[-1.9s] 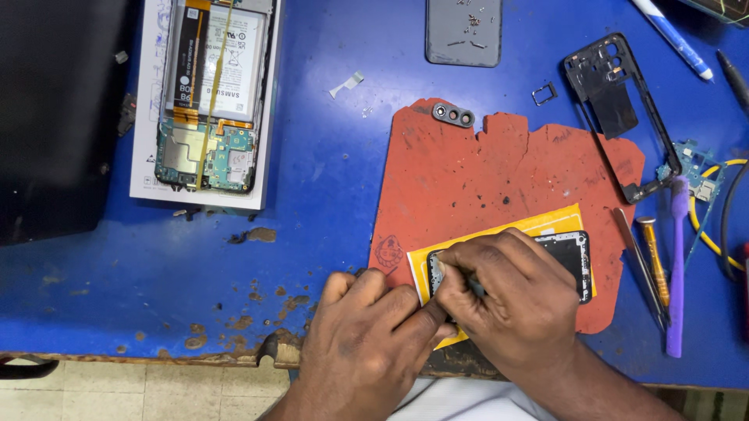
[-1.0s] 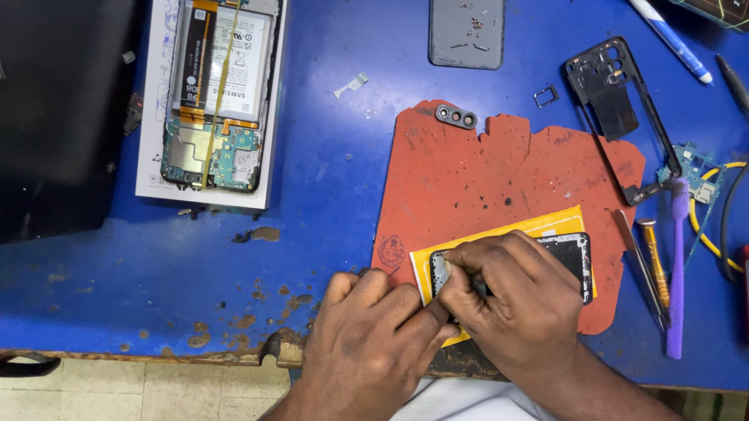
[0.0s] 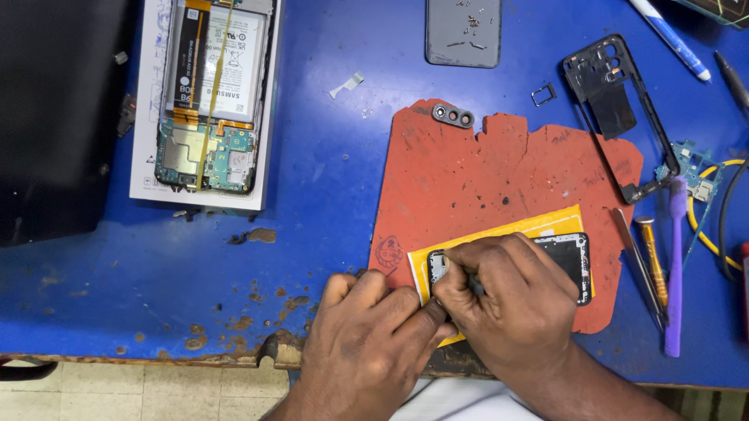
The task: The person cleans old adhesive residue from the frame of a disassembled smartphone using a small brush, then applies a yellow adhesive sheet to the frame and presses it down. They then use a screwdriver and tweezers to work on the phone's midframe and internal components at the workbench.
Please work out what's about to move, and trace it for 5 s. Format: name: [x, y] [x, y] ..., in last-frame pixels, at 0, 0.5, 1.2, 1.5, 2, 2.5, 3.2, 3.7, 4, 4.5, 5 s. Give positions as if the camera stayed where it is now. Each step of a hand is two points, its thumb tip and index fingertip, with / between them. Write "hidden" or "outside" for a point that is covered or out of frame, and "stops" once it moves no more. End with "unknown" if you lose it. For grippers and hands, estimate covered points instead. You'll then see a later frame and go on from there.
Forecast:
small metal razor blade: [446, 258] [438, 264] [441, 267] [439, 267] [444, 260] [459, 259] [437, 271] [438, 267] [436, 268] [439, 268] [439, 279]
right hand: [448, 258]/[460, 259] [444, 263]/[455, 261] [450, 263]/[461, 264] [448, 261]/[457, 262] [446, 258]/[461, 262] [460, 259]/[478, 264] [446, 269]/[451, 260] [452, 268]/[456, 256] [448, 270]/[452, 255] [448, 267]/[455, 257] [446, 276]/[450, 263]

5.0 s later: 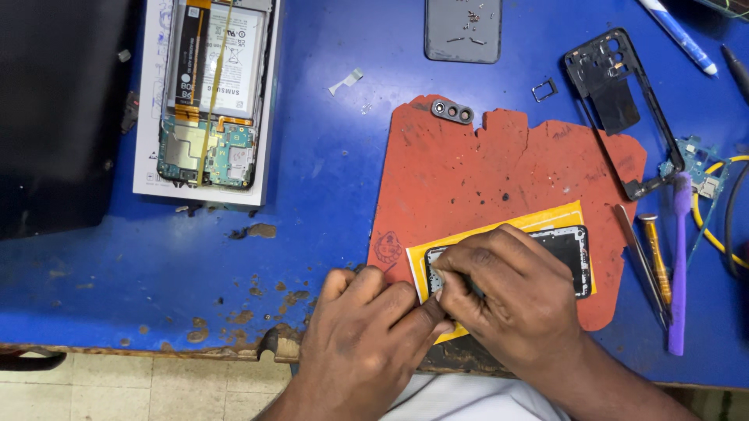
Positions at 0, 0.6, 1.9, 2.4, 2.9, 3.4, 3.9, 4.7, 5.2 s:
small metal razor blade: [438, 276] [439, 298] hidden hidden [453, 311] [529, 312] [606, 313] stops
purple toothbrush: [679, 264] [679, 264] [679, 264] [679, 264] [679, 264] [679, 264] [671, 234] [540, 230] [548, 244]
left hand: [443, 332]/[429, 320] [441, 332]/[415, 243] [435, 326]/[411, 222] [432, 328]/[421, 227] [435, 326]/[415, 222] [417, 322]/[415, 229] [436, 318]/[459, 298] [471, 329]/[481, 297] [472, 328]/[482, 296]
right hand: [445, 273]/[449, 259] [444, 289]/[447, 271] [447, 311]/[448, 300] [448, 311]/[447, 297] [461, 315]/[465, 299] [617, 319]/[623, 309] [657, 246]/[678, 216] [510, 235]/[515, 222] [507, 267]/[501, 242]

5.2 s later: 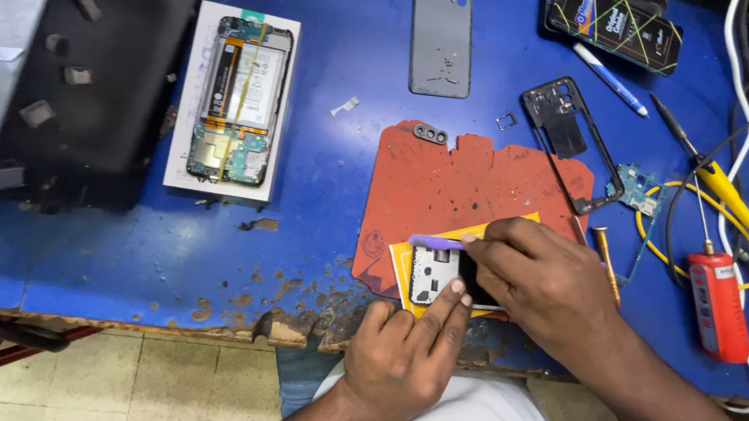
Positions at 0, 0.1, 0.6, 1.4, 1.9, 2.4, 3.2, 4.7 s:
purple toothbrush: [509, 249] [536, 255] [650, 294] [571, 324] [538, 322] [539, 319] [666, 285] [666, 285]
red electric glue remover with metal rod: [719, 306] [719, 306] [719, 306] [719, 306] [719, 306] [719, 306] [720, 294] [635, 352]
left hand: [447, 328]/[456, 298] [447, 325]/[456, 296] [435, 330]/[452, 303] [423, 314]/[428, 220] [422, 312]/[424, 218] [422, 314]/[423, 225] [413, 315]/[434, 246] [415, 315]/[427, 240]
right hand: [477, 272]/[472, 250] [511, 270]/[503, 251] [620, 305]/[625, 287] [530, 339]/[531, 327] [484, 345]/[485, 323] [496, 352]/[500, 332] [687, 290]/[720, 273] [574, 363]/[576, 314]

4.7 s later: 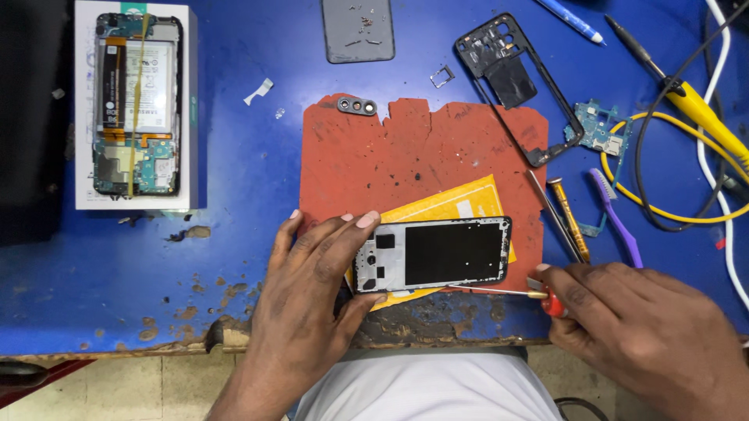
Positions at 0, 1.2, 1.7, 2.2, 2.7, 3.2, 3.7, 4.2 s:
red electric glue remover with metal rod: [597, 311] [586, 290] [564, 324] [643, 299] [664, 302] [646, 290] [644, 262] [647, 253]
left hand: [377, 300]/[365, 223] [379, 298]/[366, 213] [508, 305]/[494, 267] [534, 230]/[507, 223] [417, 241]/[412, 201] [418, 293]/[418, 222] [419, 293]/[422, 225] [414, 290]/[422, 240]
right hand: [556, 322]/[552, 272] [555, 304]/[557, 242] [554, 313]/[514, 245] [605, 272]/[610, 209] [592, 289]/[623, 245] [592, 277]/[596, 237] [590, 253]/[601, 218] [595, 253]/[596, 215]

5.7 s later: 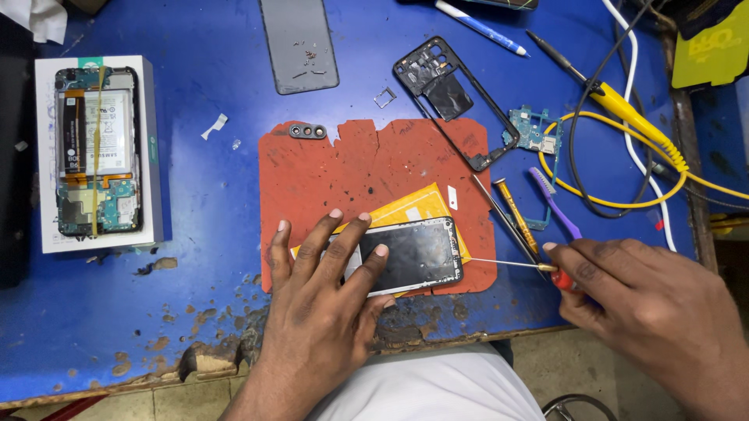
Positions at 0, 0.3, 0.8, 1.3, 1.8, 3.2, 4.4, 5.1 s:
red electric glue remover with metal rod: [591, 284] [600, 284] [584, 292] [581, 300] [592, 287] [590, 296] [550, 305] [537, 302]
left hand: [384, 302]/[382, 256] [385, 303]/[382, 256] [384, 304]/[381, 255] [382, 302]/[382, 256] [383, 302]/[383, 256] [385, 303]/[387, 258] [383, 299]/[384, 254] [384, 299]/[374, 226]
right hand: [567, 285]/[562, 256] [573, 288]/[564, 246] [561, 302]/[552, 259] [553, 314]/[543, 268] [564, 298]/[549, 252] [568, 312]/[552, 264] [520, 320]/[510, 270] [500, 319]/[484, 271]

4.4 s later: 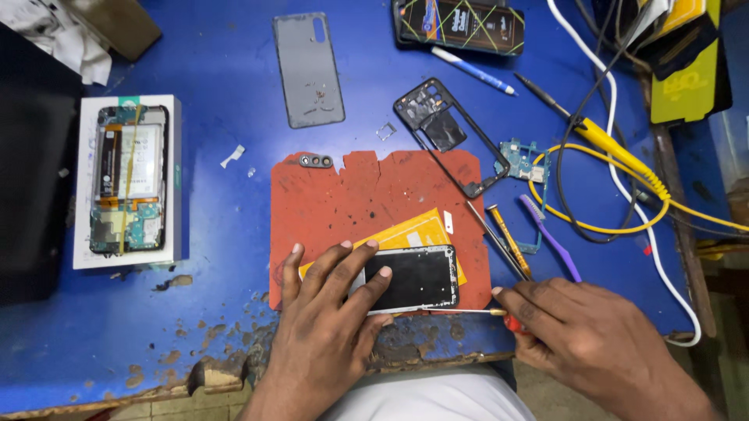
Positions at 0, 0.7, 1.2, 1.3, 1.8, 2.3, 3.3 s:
red electric glue remover with metal rod: [545, 327] [532, 324] [495, 325] [509, 306] [517, 269] [509, 266] [514, 273]
left hand: [384, 319]/[384, 275] [385, 320]/[375, 249] [378, 324]/[342, 244] [363, 324]/[317, 242] [354, 320]/[309, 241] [360, 322]/[309, 240] [361, 323]/[310, 242]
right hand: [517, 343]/[506, 293] [497, 341]/[480, 293] [470, 336]/[461, 287] [482, 321]/[479, 265] [495, 278]/[482, 235] [489, 284]/[470, 233] [494, 280]/[482, 236]

